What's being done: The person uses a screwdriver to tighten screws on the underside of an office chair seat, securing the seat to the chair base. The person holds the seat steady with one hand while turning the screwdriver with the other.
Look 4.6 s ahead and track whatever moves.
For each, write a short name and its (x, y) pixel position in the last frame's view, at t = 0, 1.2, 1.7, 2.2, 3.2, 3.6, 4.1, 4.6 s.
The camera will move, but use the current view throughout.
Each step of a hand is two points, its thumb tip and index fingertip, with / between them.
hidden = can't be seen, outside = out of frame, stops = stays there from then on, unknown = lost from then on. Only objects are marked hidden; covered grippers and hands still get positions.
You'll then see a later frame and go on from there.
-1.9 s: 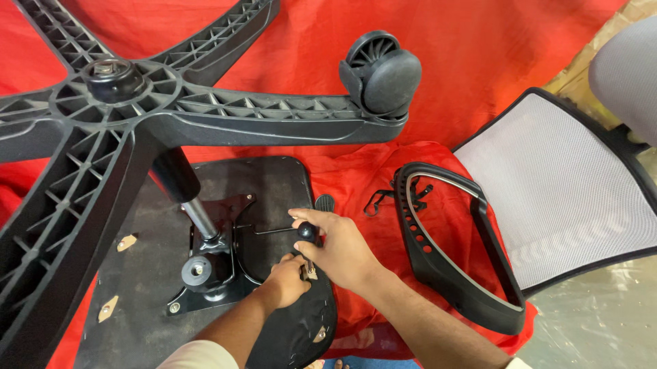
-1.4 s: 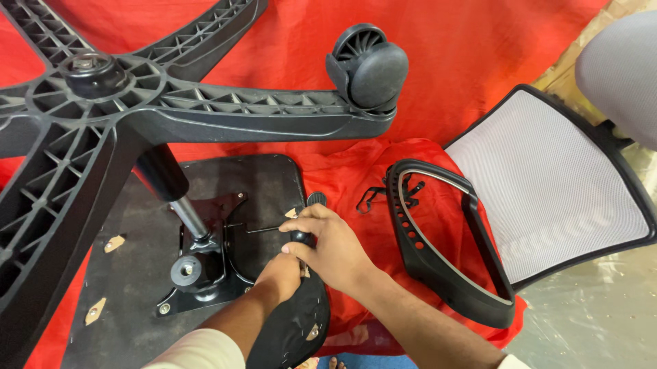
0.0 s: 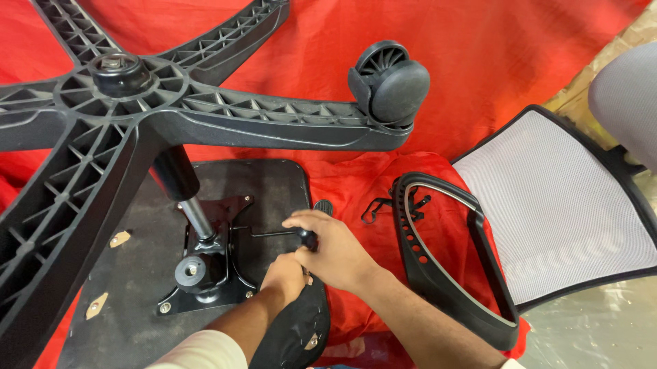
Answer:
black T-handle screwdriver: (309, 241) (302, 240) (304, 238) (301, 235) (297, 240) stops
left hand: (310, 279)/(303, 272) (305, 273)/(305, 271) (306, 279)/(305, 273) (308, 278)/(301, 274) (310, 282)/(307, 272) (308, 268)/(305, 257) (310, 257)/(304, 248) (307, 273)/(305, 264)
right hand: (298, 252)/(283, 224) (295, 254)/(282, 231) (297, 249)/(282, 218) (295, 251)/(285, 216) (284, 250)/(279, 233) (283, 248)/(273, 224) (284, 250)/(270, 223) (293, 251)/(276, 230)

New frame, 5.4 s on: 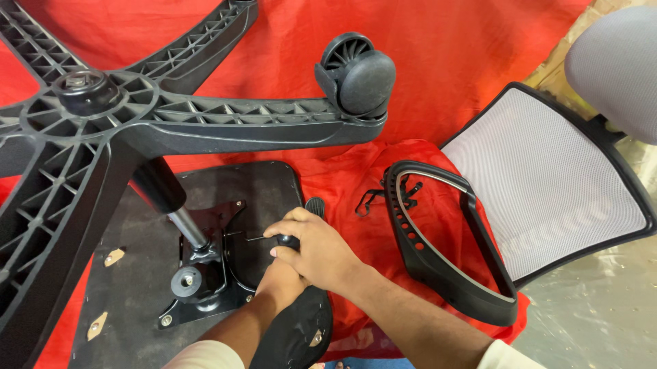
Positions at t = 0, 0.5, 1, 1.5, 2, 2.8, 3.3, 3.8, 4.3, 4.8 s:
left hand: (310, 273)/(310, 259) (304, 265)/(303, 258) (306, 258)/(303, 253) (304, 270)/(302, 263) (302, 263)/(300, 255) (303, 259)/(310, 239) (304, 266)/(311, 252) (300, 261)/(306, 252) (302, 268)/(307, 264) (304, 261)/(305, 255)
right hand: (275, 254)/(268, 237) (286, 258)/(266, 233) (283, 252)/(267, 226) (282, 244)/(270, 224) (284, 251)/(261, 230) (268, 260)/(262, 239) (276, 257)/(262, 232) (279, 249)/(260, 226) (273, 248)/(261, 224) (271, 249)/(261, 231)

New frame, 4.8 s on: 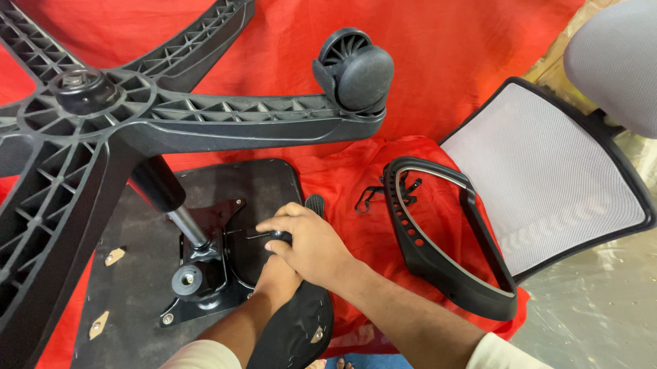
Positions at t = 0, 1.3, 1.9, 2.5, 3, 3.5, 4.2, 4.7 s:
left hand: (305, 260)/(306, 254) (311, 269)/(309, 263) (306, 274)/(305, 263) (308, 267)/(306, 260) (313, 268)/(309, 246) (312, 267)/(309, 256) (308, 275)/(304, 264) (307, 257)/(301, 245)
right hand: (271, 249)/(261, 231) (278, 245)/(265, 225) (273, 251)/(260, 230) (276, 258)/(259, 238) (281, 262)/(273, 246) (286, 250)/(278, 233) (272, 251)/(263, 232) (268, 257)/(250, 237)

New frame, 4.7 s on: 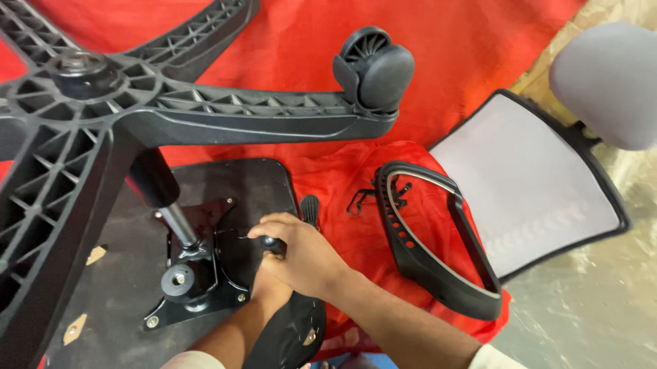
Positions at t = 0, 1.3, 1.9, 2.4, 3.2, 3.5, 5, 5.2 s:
black T-handle screwdriver: (272, 245) (275, 242) (278, 243) (273, 241) (270, 236) (270, 237) (258, 246) (262, 243)
left hand: (299, 257)/(293, 244) (297, 267)/(291, 253) (296, 263)/(293, 261) (290, 261)/(290, 262) (295, 267)/(293, 261) (293, 263)/(291, 259) (285, 264)/(287, 258) (288, 265)/(288, 260)
right hand: (267, 255)/(249, 234) (271, 257)/(261, 232) (276, 258)/(266, 236) (274, 253)/(259, 225) (268, 248)/(254, 224) (268, 247)/(254, 223) (264, 262)/(246, 230) (272, 258)/(253, 237)

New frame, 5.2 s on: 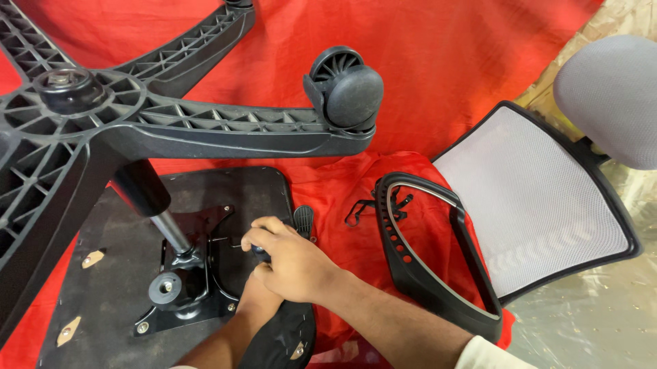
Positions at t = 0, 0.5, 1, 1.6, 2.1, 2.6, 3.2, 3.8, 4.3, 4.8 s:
black T-handle screwdriver: (260, 251) (258, 256) (259, 250) (262, 251) (265, 253) (270, 241) (276, 242) (278, 242) (280, 238) (280, 243)
left hand: (287, 273)/(289, 268) (286, 275)/(289, 272) (285, 275)/(284, 270) (291, 271)/(293, 256) (297, 277)/(297, 262) (292, 265)/(291, 255) (299, 280)/(294, 267) (298, 280)/(292, 267) (298, 286)/(295, 281) (295, 281)/(295, 280)
right hand: (264, 268)/(246, 246) (259, 271)/(237, 247) (258, 265)/(240, 235) (253, 266)/(240, 241) (250, 266)/(245, 247) (252, 262)/(245, 236) (256, 255)/(244, 229) (265, 255)/(250, 231) (264, 252)/(254, 220) (256, 259)/(254, 237)

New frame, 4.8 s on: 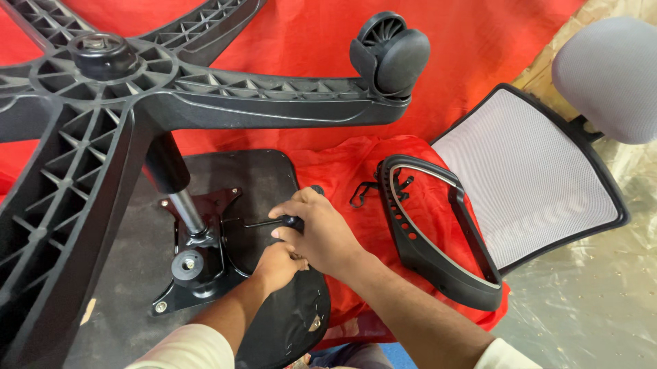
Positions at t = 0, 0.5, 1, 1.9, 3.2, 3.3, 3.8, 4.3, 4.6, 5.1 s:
black T-handle screwdriver: (293, 223) (289, 219) (292, 219) (279, 229) (285, 228) (288, 225) (284, 224) (291, 222) (290, 222) (287, 229)
left hand: (304, 262)/(303, 262) (306, 264)/(305, 256) (306, 263)/(301, 251) (308, 251)/(307, 238) (308, 266)/(305, 252) (306, 267)/(306, 261) (305, 254)/(306, 248) (307, 262)/(300, 251) (304, 270)/(301, 265) (303, 262)/(300, 252)
right hand: (278, 235)/(274, 214) (279, 233)/(276, 217) (294, 234)/(278, 207) (268, 239)/(266, 223) (274, 240)/(271, 220) (278, 237)/(270, 212) (271, 235)/(268, 215) (286, 231)/(272, 214) (281, 235)/(273, 206) (277, 241)/(274, 227)

